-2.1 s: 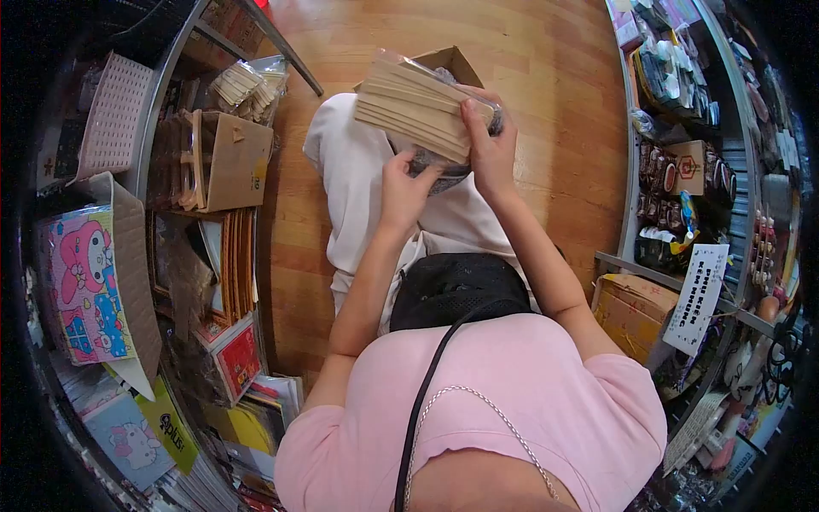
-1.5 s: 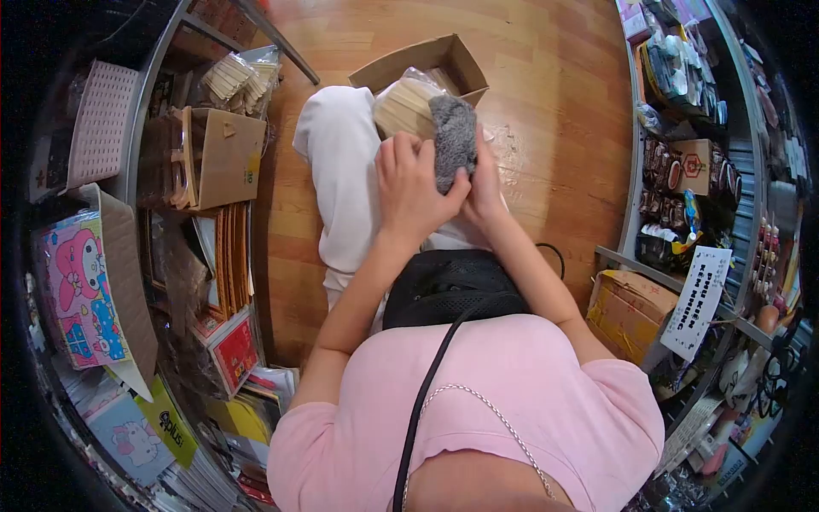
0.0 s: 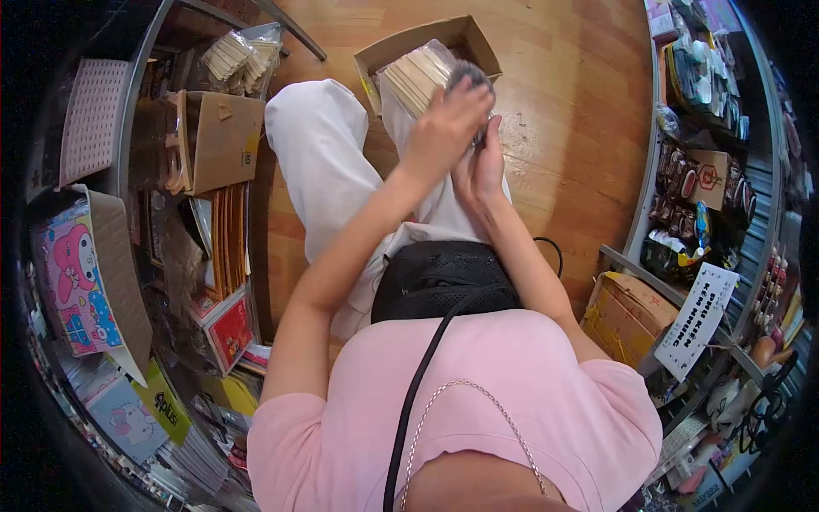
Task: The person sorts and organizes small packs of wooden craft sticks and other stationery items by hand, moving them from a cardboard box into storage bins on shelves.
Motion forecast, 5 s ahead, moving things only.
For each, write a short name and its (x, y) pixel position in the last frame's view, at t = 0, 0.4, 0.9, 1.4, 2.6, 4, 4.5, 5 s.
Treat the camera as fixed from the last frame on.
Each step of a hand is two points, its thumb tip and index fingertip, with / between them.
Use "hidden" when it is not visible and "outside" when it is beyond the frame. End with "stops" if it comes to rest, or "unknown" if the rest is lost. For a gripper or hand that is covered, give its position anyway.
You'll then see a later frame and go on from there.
gray cleaning cloth: (468, 92) (452, 117) (446, 116) (420, 103) (452, 116) (276, 273) (204, 281) (194, 263)
wide pack of wooden craft sticks: (426, 84) (423, 89) (421, 90) (431, 93) (422, 90) (284, 203) hidden hidden
left hand: (479, 120)/(490, 97) (470, 145)/(479, 124) (470, 149)/(481, 122) (442, 130)/(444, 102) (465, 138)/(479, 116) (255, 229)/(271, 219) (166, 293)/(172, 281) (155, 259)/(163, 252)
right hand: (499, 119)/(465, 100) (493, 121)/(459, 107) (491, 116)/(453, 101) (499, 115)/(462, 94) (491, 119)/(456, 109) (325, 130)/(308, 131) (355, 130)/(340, 132) (413, 112)/(395, 112)

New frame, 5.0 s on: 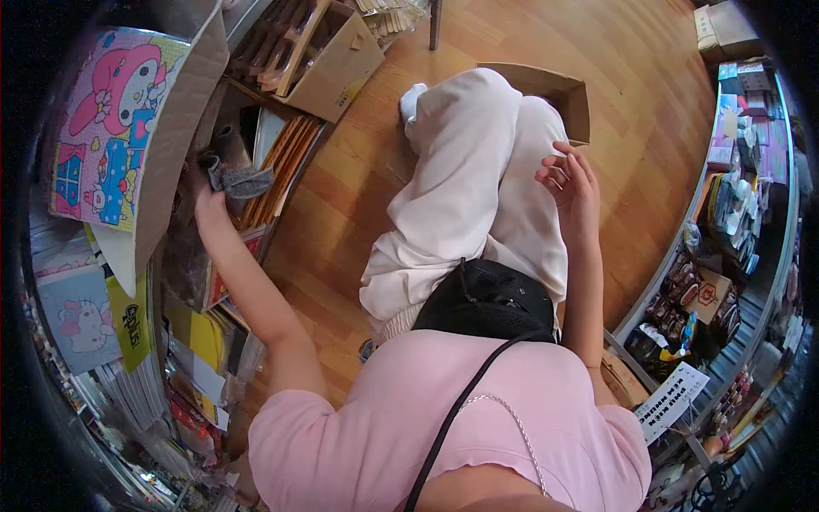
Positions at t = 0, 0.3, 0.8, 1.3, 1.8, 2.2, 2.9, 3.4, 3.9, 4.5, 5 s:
gray cleaning cloth: (233, 177) (259, 173) (333, 167) (517, 79) (515, 69) (515, 71) (515, 72) (527, 88) (553, 117) (567, 171) (563, 142)
clear pack of wooden craft sticks: hidden hidden (560, 103) (539, 109) (546, 109) (536, 101) (530, 117) (560, 85) (593, 123) (577, 157) (575, 157)
left hand: (192, 150)/(203, 148) (181, 140)/(167, 142) (269, 145)/(323, 117) (512, 61)/(500, 73) (517, 57)/(506, 74) (517, 62)/(508, 75) (519, 65)/(511, 75) (526, 75)/(528, 73) (561, 111)/(542, 81) (557, 171)/(571, 137) (575, 116)/(592, 93)
right hand: (572, 156)/(553, 145) (580, 158)/(563, 149) (607, 136)/(595, 128) (531, 118)/(549, 121) (546, 124)/(551, 127) (545, 114)/(537, 108) (522, 121)/(541, 121) (563, 98)/(559, 91) (577, 157)/(600, 130) (578, 189)/(578, 165) (578, 174)/(565, 159)

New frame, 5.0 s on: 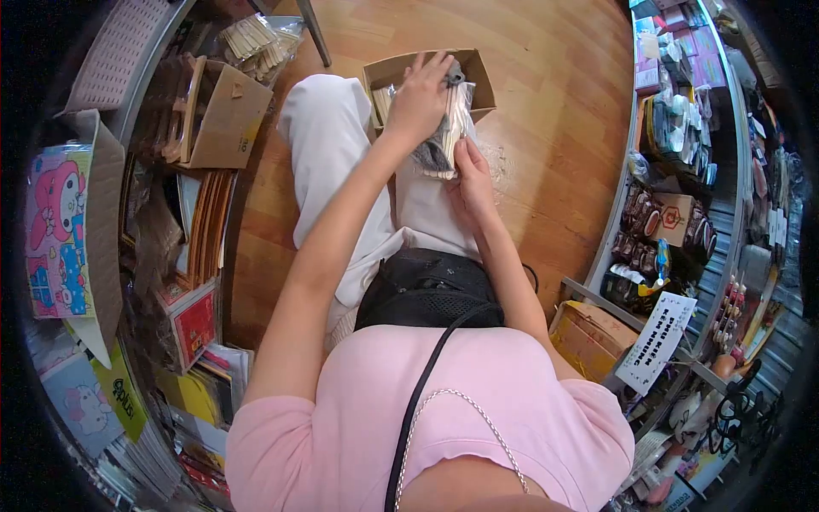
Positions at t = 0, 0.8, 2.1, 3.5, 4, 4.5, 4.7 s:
gray cleaning cloth: (438, 115) (440, 137) (466, 143) (478, 134) (446, 136) (412, 92) (417, 102)
clear pack of wooden craft sticks: (450, 125) (445, 117) (442, 115) (508, 114) (425, 108) (421, 88) (394, 103)
left hand: (442, 86)/(453, 57) (443, 150)/(465, 124) (459, 163)/(477, 145) (466, 143)/(443, 91) (422, 107)/(425, 102) (362, 101)/(387, 97) (371, 103)/(387, 103)
right hand: (460, 142)/(445, 131) (466, 135)/(452, 125) (464, 141)/(452, 133) (512, 124)/(493, 113) (459, 110)/(455, 100) (386, 98)/(380, 76) (412, 80)/(411, 64)

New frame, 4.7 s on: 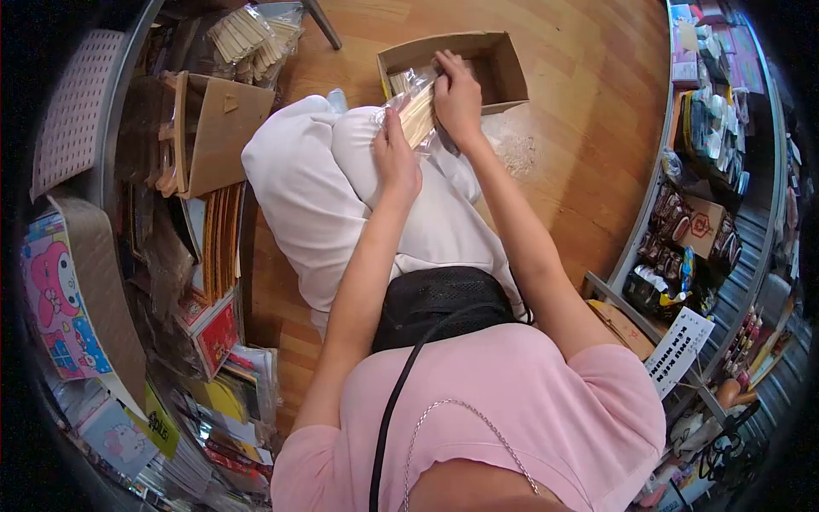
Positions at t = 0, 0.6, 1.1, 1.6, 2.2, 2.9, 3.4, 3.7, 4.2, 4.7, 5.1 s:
gray cleaning cloth: (443, 109) (422, 113) (404, 117) hidden hidden (440, 131) (408, 165) (430, 136) (471, 133) (535, 166) (544, 179)
clear pack of wooden craft sticks: (416, 110) (410, 96) (407, 101) (402, 111) (404, 104) (400, 127) (414, 107) (385, 145) (176, 329) hidden hidden
left hand: (388, 113)/(407, 108) (386, 112)/(404, 103) (382, 115)/(402, 106) (381, 116)/(406, 106) (377, 119)/(401, 106) (371, 122)/(405, 124) (374, 121)/(399, 108) (344, 152)/(376, 149) (196, 354)/(184, 339) (179, 294)/(173, 295) (287, 171)/(298, 151)
right hand: (436, 82)/(434, 62) (428, 113)/(421, 92) (408, 124)/(400, 99) (405, 124)/(389, 104) (393, 120)/(371, 102) (413, 77)/(393, 58) (386, 122)/(358, 109) (408, 77)/(374, 59) (477, 88)/(462, 67) (561, 129)/(554, 112) (574, 147)/(572, 135)

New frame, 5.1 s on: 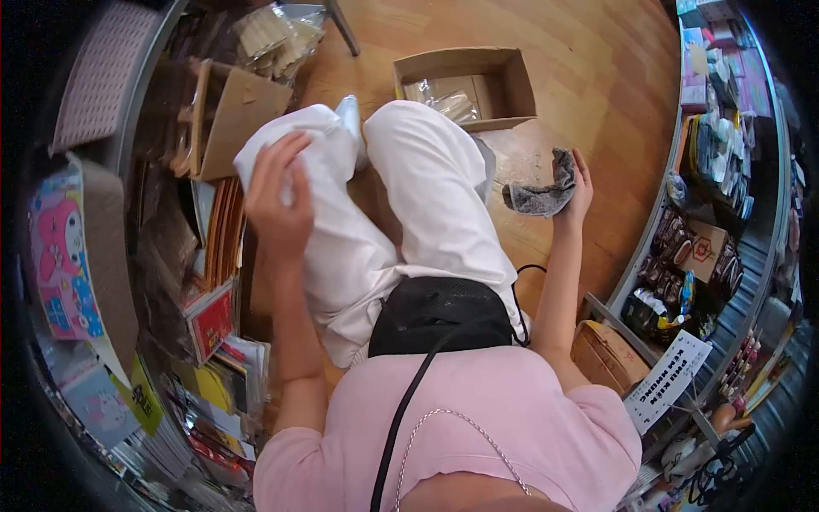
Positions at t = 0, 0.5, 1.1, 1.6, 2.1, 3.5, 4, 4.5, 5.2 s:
gray cleaning cloth: (544, 192) (567, 211) (575, 204) (570, 216) (536, 208) (432, 140) (436, 170) (449, 185) (461, 127)
clear pack of wooden craft sticks: (453, 108) (456, 105) (474, 82) (466, 30) (409, 136) (449, 123) (443, 126) (441, 126) (435, 146)
left hand: (293, 157)/(305, 141) (453, 91)/(455, 90) (471, 88)/(465, 79) (407, 43)/(413, 42) (382, 153)/(408, 126) (394, 139)/(425, 120) (393, 140)/(424, 129) (394, 139)/(428, 127) (398, 139)/(432, 127)
right hand: (574, 161)/(573, 150) (582, 192)/(581, 183) (585, 192)/(583, 182) (600, 198)/(600, 186) (584, 165)/(578, 141) (421, 142)/(412, 116) (414, 167)/(402, 143) (423, 187)/(414, 167) (453, 124)/(461, 119)

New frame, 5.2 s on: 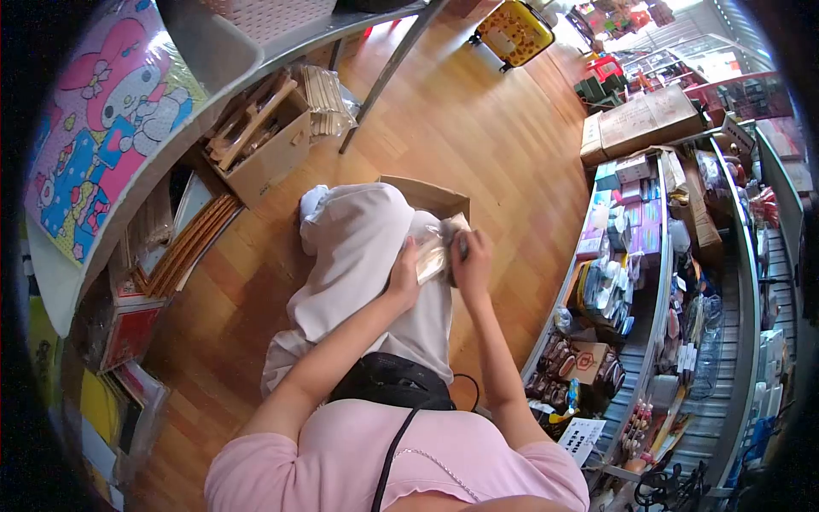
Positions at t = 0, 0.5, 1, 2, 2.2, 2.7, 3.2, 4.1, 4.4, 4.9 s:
gray cleaning cloth: (459, 243) (459, 254) (464, 253) (445, 266) (488, 241) (492, 243) (482, 250) (497, 323) (491, 333) (476, 312)
clear pack of wooden craft sticks: (436, 251) (440, 250) (441, 253) (447, 244) (447, 249) (447, 253) (444, 253) (492, 277) (463, 277) (490, 248)
left hand: (407, 238)/(429, 238) (410, 236)/(430, 235) (412, 236)/(432, 236) (409, 237)/(429, 240) (411, 239)/(431, 242) (412, 239)/(434, 245) (412, 239)/(425, 246) (468, 301)/(496, 297) (439, 306)/(465, 307) (489, 329)/(480, 281)
right hand: (455, 240)/(460, 238) (454, 246)/(459, 237) (464, 254)/(465, 242) (443, 265)/(439, 253) (493, 227)/(491, 216) (491, 231)/(492, 215) (485, 233)/(489, 216) (528, 265)/(488, 273) (497, 282)/(475, 288) (511, 275)/(495, 267)

